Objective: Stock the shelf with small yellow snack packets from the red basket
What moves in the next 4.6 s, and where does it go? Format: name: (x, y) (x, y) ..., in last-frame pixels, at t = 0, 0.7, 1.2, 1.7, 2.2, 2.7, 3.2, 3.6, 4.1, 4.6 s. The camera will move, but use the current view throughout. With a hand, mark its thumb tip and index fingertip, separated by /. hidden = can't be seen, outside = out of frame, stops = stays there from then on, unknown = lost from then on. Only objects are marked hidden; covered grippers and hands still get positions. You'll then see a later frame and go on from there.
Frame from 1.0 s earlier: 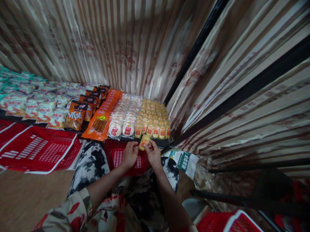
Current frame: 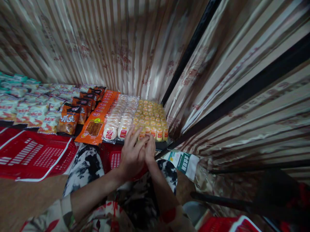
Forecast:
right hand: (143, 138)/(144, 135) (144, 141)/(143, 137) (149, 136)/(148, 131) (147, 130)/(145, 126) (148, 131)/(146, 125) (149, 132)/(146, 126) (150, 132)/(146, 127) (147, 131)/(146, 126) (149, 130)/(146, 127) (146, 134)/(144, 132)

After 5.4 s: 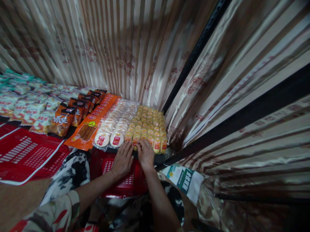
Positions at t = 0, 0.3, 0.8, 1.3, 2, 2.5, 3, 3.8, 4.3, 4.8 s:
left hand: (132, 156)/(135, 146) (134, 151)/(136, 140) (137, 146)/(137, 136) (137, 144)/(138, 135) (137, 146)/(138, 135) (136, 155)/(137, 142) (138, 154)/(137, 141) (139, 148)/(138, 136) (142, 146)/(143, 135) (143, 148)/(145, 137)
right hand: (138, 143)/(136, 145) (142, 142)/(139, 141) (145, 140)/(144, 135) (145, 141)/(144, 135) (145, 141)/(144, 135) (145, 140)/(144, 135) (145, 141)/(144, 135) (145, 140)/(144, 135) (146, 140)/(145, 134) (133, 122)/(135, 116)

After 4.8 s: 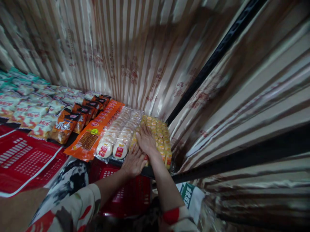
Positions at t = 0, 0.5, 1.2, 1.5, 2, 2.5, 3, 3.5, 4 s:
right hand: (138, 134)/(140, 127) (134, 132)/(139, 126) (138, 126)/(144, 122) (139, 127)/(145, 122) (145, 129)/(151, 124) (158, 139)/(164, 134) (149, 133)/(154, 129) (144, 129)/(148, 124) (139, 125)/(143, 121)

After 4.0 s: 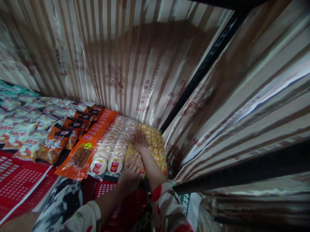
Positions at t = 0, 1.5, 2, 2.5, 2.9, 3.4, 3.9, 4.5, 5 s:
left hand: (143, 174)/(144, 162) (143, 175)/(142, 163) (143, 175)/(143, 161) (143, 175)/(143, 162) (142, 174)/(141, 159) (141, 174)/(141, 164) (143, 174)/(143, 160) (141, 166)/(142, 153) (142, 162)/(143, 150)
right hand: (133, 136)/(137, 131) (132, 140)/(136, 133) (139, 144)/(144, 138) (143, 148)/(147, 142) (141, 150)/(144, 144) (131, 145)/(133, 139) (140, 142)/(145, 136) (144, 149)/(148, 143) (147, 154)/(150, 146)

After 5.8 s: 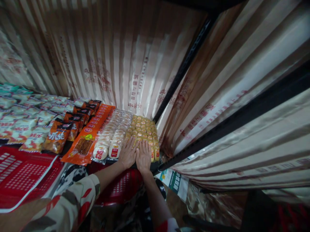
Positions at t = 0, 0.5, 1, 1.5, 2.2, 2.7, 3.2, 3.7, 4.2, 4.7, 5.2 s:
left hand: (137, 151)/(139, 141) (127, 149)/(129, 139) (119, 135)/(120, 126) (118, 132)/(119, 123) (117, 127)/(118, 120) (119, 122)/(120, 117) (110, 132)/(110, 122) (101, 157)/(102, 146) (101, 157)/(103, 146) (101, 164)/(102, 154) (103, 162)/(103, 151)
right hand: (138, 149)/(141, 142) (128, 145)/(130, 138) (119, 131)/(122, 125) (117, 126)/(121, 122) (118, 122)/(122, 119) (121, 119)/(124, 117) (117, 129)/(120, 122) (107, 154)/(110, 144) (108, 154)/(112, 144) (107, 162)/(111, 151) (106, 161)/(110, 150)

